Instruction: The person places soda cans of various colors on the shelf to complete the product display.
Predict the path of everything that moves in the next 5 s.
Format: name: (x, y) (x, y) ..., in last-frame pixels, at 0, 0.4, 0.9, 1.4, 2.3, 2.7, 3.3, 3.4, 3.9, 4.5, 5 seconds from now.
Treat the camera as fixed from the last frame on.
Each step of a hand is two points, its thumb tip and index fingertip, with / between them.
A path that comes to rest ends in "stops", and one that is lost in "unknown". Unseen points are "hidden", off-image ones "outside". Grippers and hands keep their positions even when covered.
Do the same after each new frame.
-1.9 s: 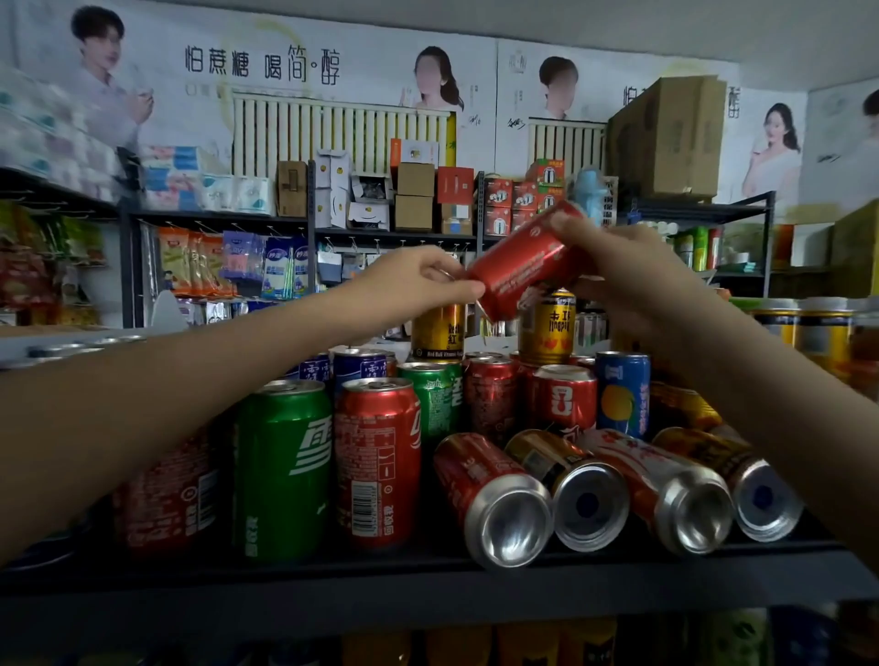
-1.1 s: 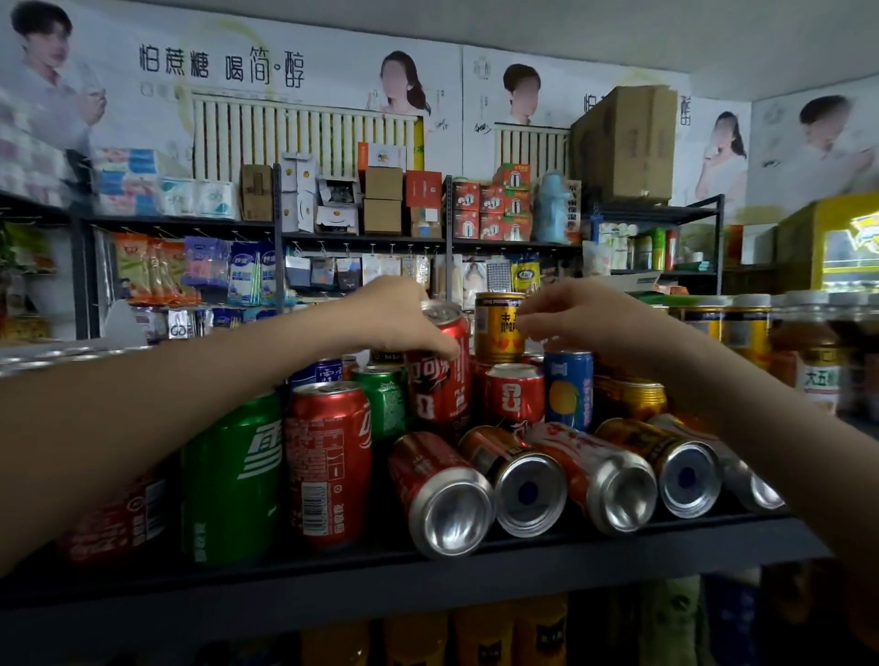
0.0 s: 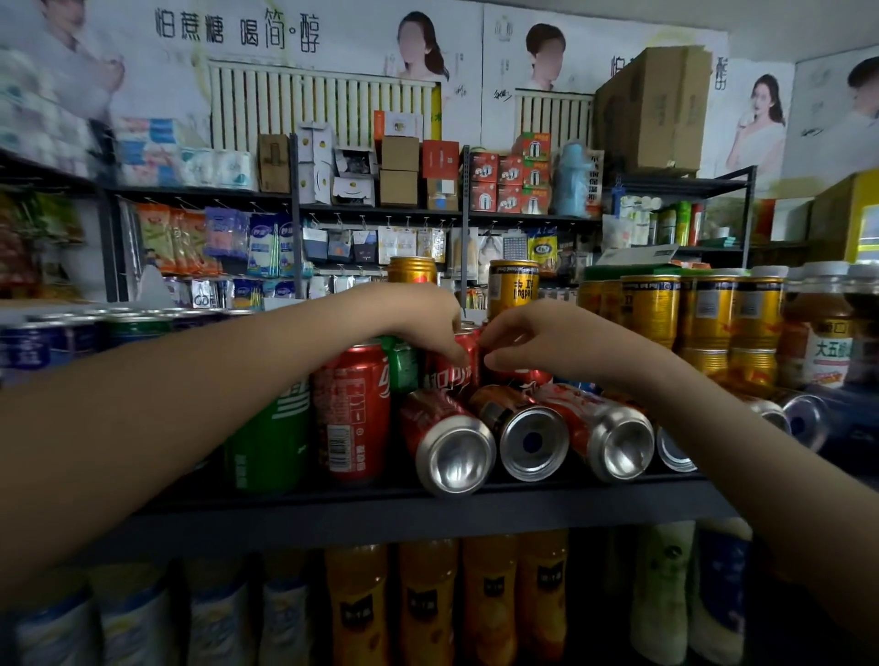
red cola can: (445, 438) (445, 438) (448, 437) (463, 447) (464, 399) (455, 398) (434, 393) (434, 389) (439, 397) stops
gold Red Bull can: (519, 428) (519, 428) (519, 428) (519, 428) (519, 428) (519, 428) (511, 423) (511, 421) (531, 403) (518, 401) (519, 412)
left hand: (475, 363)/(451, 341) (463, 350)/(467, 300) (441, 463)/(437, 462) (444, 414)/(463, 454) (492, 427)/(442, 390) (486, 438)/(421, 338) (452, 437)/(446, 342) (459, 441)/(447, 361) (529, 376)/(515, 403) (560, 422)/(486, 352) (571, 415)/(533, 337)
right hand: (479, 357)/(471, 346) (458, 374)/(455, 355) (456, 498)/(464, 410) (453, 494)/(480, 420) (440, 363)/(464, 320) (433, 386)/(449, 330) (497, 462)/(521, 387) (502, 459)/(534, 404) (520, 436)/(563, 392) (542, 457)/(551, 375) (575, 417)/(566, 360)

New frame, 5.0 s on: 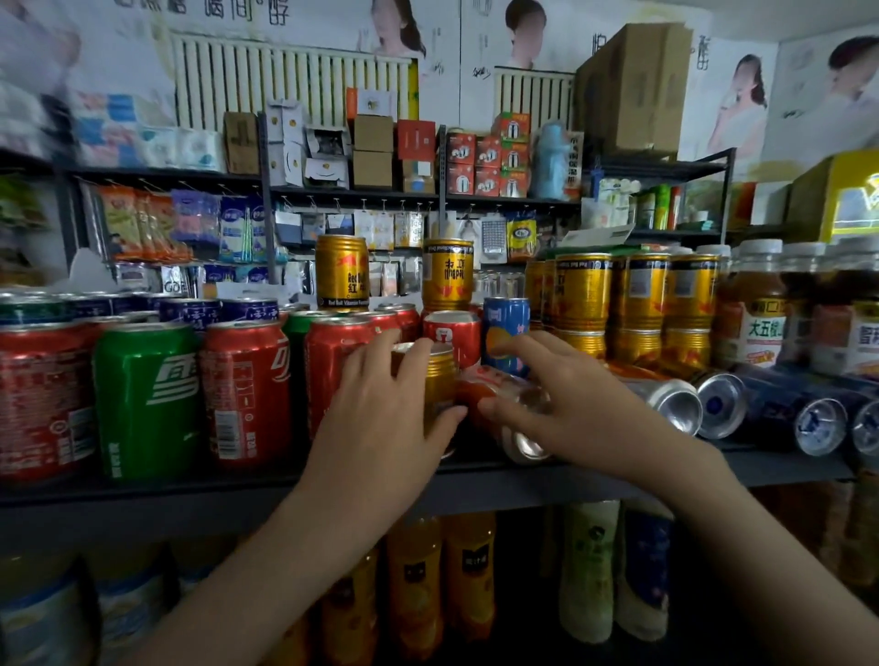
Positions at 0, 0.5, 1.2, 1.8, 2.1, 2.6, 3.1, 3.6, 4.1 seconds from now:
gold Red Bull can: (448, 273) (448, 273) (441, 220) (444, 205) (436, 255) (449, 270) stops
slim blue can with a lemon picture: (505, 334) (505, 334) (505, 334) (505, 334) (505, 334) (504, 330) (510, 331) (533, 235) (494, 222)
left hand: (470, 397)/(435, 317) (427, 266)/(409, 238) (445, 263)/(417, 234) (455, 198)/(440, 208) (456, 252)/(435, 246) (474, 269)/(435, 250) (472, 262)/(425, 231) (482, 240)/(480, 221) (479, 199)/(469, 210)
right hand: (471, 399)/(474, 340) (445, 243)/(476, 209) (430, 202)/(448, 211) (456, 248)/(463, 224) (478, 269)/(467, 264) (489, 309)/(482, 296) (495, 313)/(503, 309) (549, 197)/(569, 183) (537, 229)/(546, 231)

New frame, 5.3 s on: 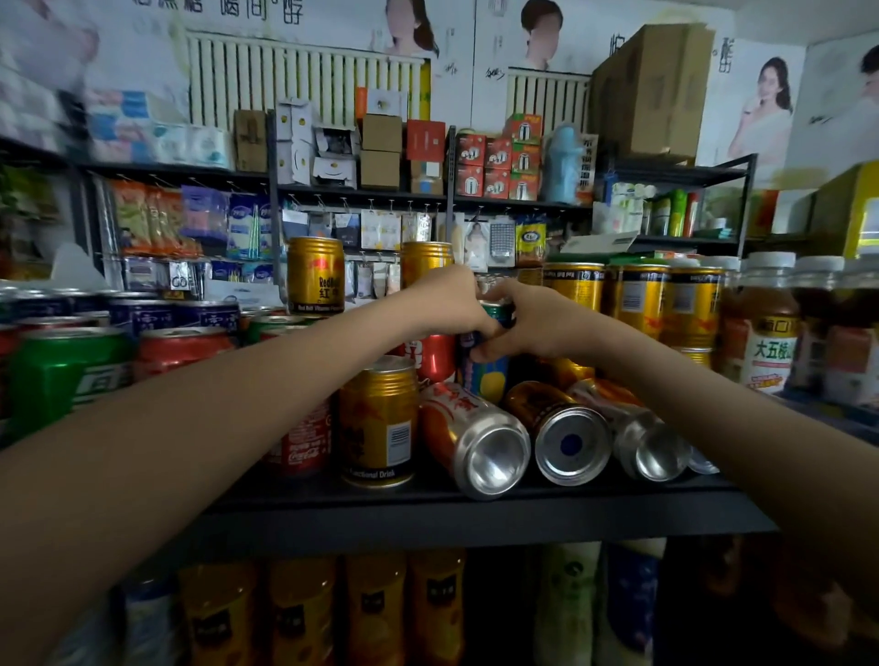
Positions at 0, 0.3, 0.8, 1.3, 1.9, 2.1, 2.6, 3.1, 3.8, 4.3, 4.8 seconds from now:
red cola can: (430, 357) (430, 357) (427, 354) (416, 333) (426, 227) (432, 227) (417, 323) (416, 362) (426, 360) (416, 357) (416, 357)
left hand: (497, 338)/(476, 318) (472, 316)/(457, 306) (461, 348)/(412, 338) (449, 307)/(413, 294) (409, 204)/(389, 212) (401, 211)/(391, 217) (417, 370)/(395, 280) (413, 368)/(384, 354) (410, 369)/(394, 348) (396, 417)/(396, 369) (419, 480)/(433, 472)
right hand: (470, 357)/(477, 298) (473, 361)/(475, 314) (481, 348)/(484, 281) (466, 345)/(476, 273) (453, 224)/(451, 231) (448, 214)/(452, 211) (395, 309)/(402, 248) (399, 364)/(387, 314) (420, 361)/(395, 318) (435, 374)/(435, 324) (461, 517)/(472, 416)

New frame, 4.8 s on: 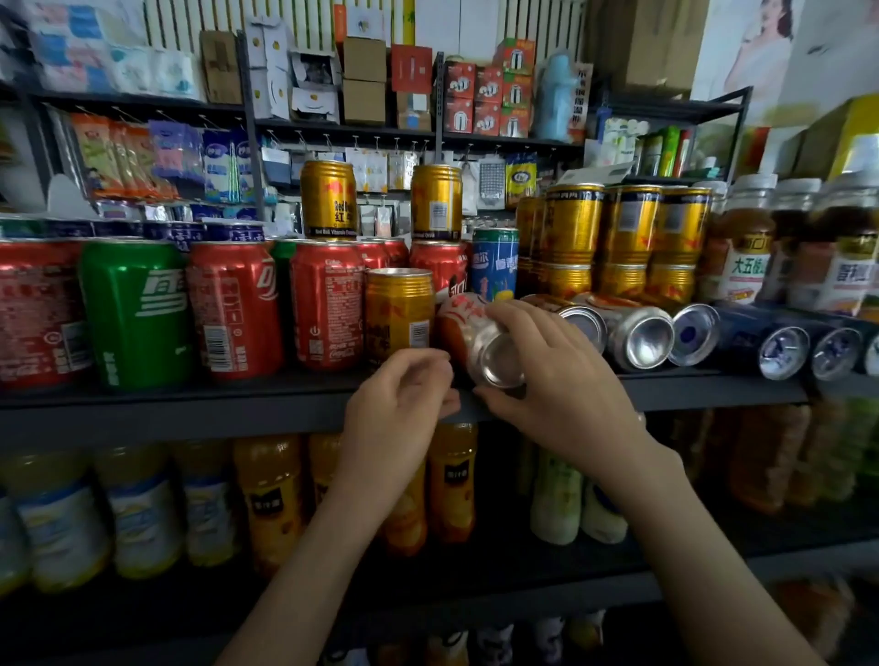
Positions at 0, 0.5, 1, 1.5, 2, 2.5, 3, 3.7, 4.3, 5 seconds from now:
white and orange Jianlibao can: (482, 341) (505, 362) (500, 312) (482, 295) (476, 288) (486, 305) stops
gold Red Bull can: (569, 323) (569, 323) (569, 323) (569, 323) (550, 319) (593, 293) (563, 308) (557, 313) (546, 318) (546, 318)
white and orange Jianlibao can: (626, 330) (626, 330) (626, 330) (626, 330) (626, 330) (626, 330) (613, 322) (608, 326) (633, 295) (621, 299)
left hand: (450, 362)/(460, 356) (510, 359)/(510, 367) (534, 342)/(466, 278) (503, 342)/(494, 254) (507, 345)/(515, 297) (583, 270)/(576, 290) (591, 311)/(532, 290) (596, 345)/(589, 303) (667, 293)/(631, 306) (634, 338)/(611, 255)
right hand: (481, 397)/(490, 313) (508, 432)/(523, 359) (501, 326)/(539, 228) (509, 318)/(537, 224) (523, 337)/(551, 290) (574, 322)/(584, 260) (591, 355)/(618, 268) (609, 359)/(635, 303) (637, 344)/(665, 273) (653, 338)/(659, 252)

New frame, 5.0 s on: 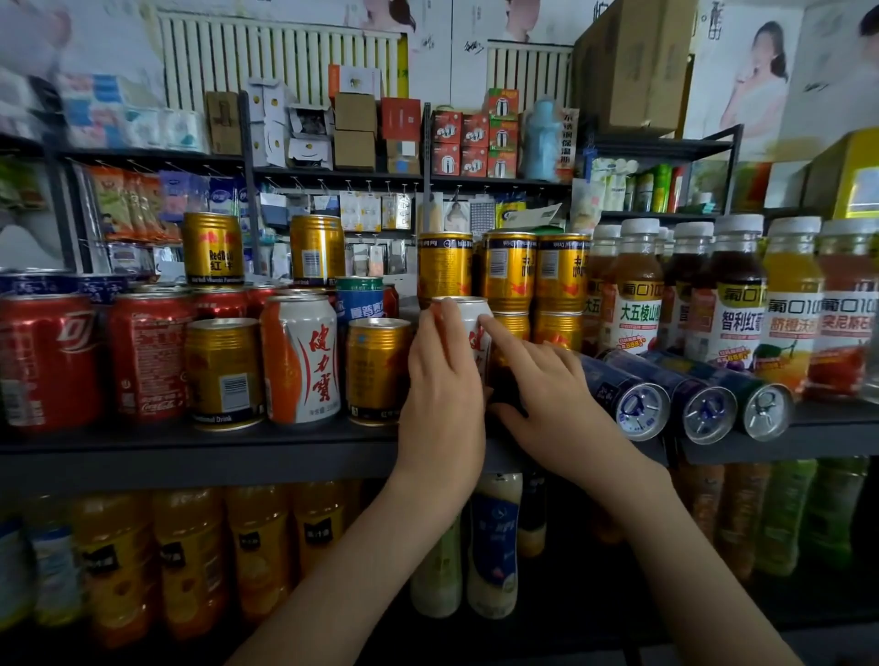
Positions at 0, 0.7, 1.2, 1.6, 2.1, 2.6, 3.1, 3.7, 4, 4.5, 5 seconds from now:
gold Red Bull can: (445, 268) (445, 268) (442, 270) (434, 134) (436, 222) (444, 266) (444, 269) (443, 270) (444, 267) (449, 274) (449, 274)
gold Red Bull can: (510, 271) (510, 271) (510, 271) (510, 271) (510, 271) (510, 271) (510, 271) (508, 272) (508, 273) (519, 207) (531, 152)
left hand: (479, 393)/(441, 306) (473, 232)/(444, 206) (470, 238)/(445, 230) (426, 97)/(406, 112) (425, 230)/(426, 198) (424, 274)/(429, 230) (443, 266)/(444, 235) (456, 256)/(449, 231) (456, 261)/(447, 231) (486, 248)/(471, 206) (522, 140)/(503, 119)
right hand: (492, 394)/(480, 304) (508, 244)/(496, 174) (497, 216)/(496, 177) (478, 119)/(462, 149) (439, 202)/(437, 195) (426, 251)/(434, 249) (429, 248)/(433, 230) (470, 244)/(511, 236) (474, 255)/(517, 251) (493, 187)/(523, 158) (556, 144)/(535, 169)

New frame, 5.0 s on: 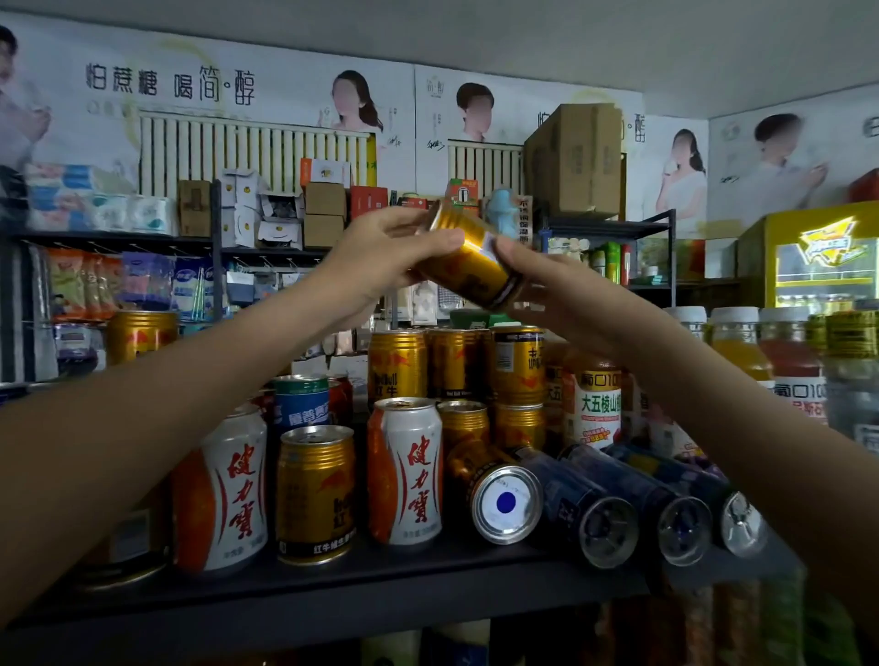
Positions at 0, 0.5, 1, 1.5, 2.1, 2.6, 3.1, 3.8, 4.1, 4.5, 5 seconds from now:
gold Red Bull can: (471, 258) (463, 355) (463, 368) stops
gold Red Bull can: (518, 364) (518, 364) (519, 365) (520, 359) (501, 309) (524, 274) (534, 343) (516, 365) (515, 367) stops
left hand: (462, 245)/(445, 224) (488, 339)/(466, 314) (487, 348)/(464, 341) (489, 347)/(471, 335) (523, 313)/(495, 311) (512, 297)/(478, 274) (464, 367)/(452, 301) (450, 367)/(449, 318) (450, 362)/(447, 316) (448, 364)/(434, 315) (506, 536)/(500, 448)
right hand: (495, 250)/(479, 270) (512, 328)/(518, 298) (494, 351)/(525, 312) (494, 365)/(514, 340) (515, 341)/(505, 265) (524, 271)/(504, 275) (503, 351)/(532, 331) (490, 378)/(502, 361) (493, 382)/(512, 365) (476, 398)/(517, 338) (558, 531)/(581, 453)

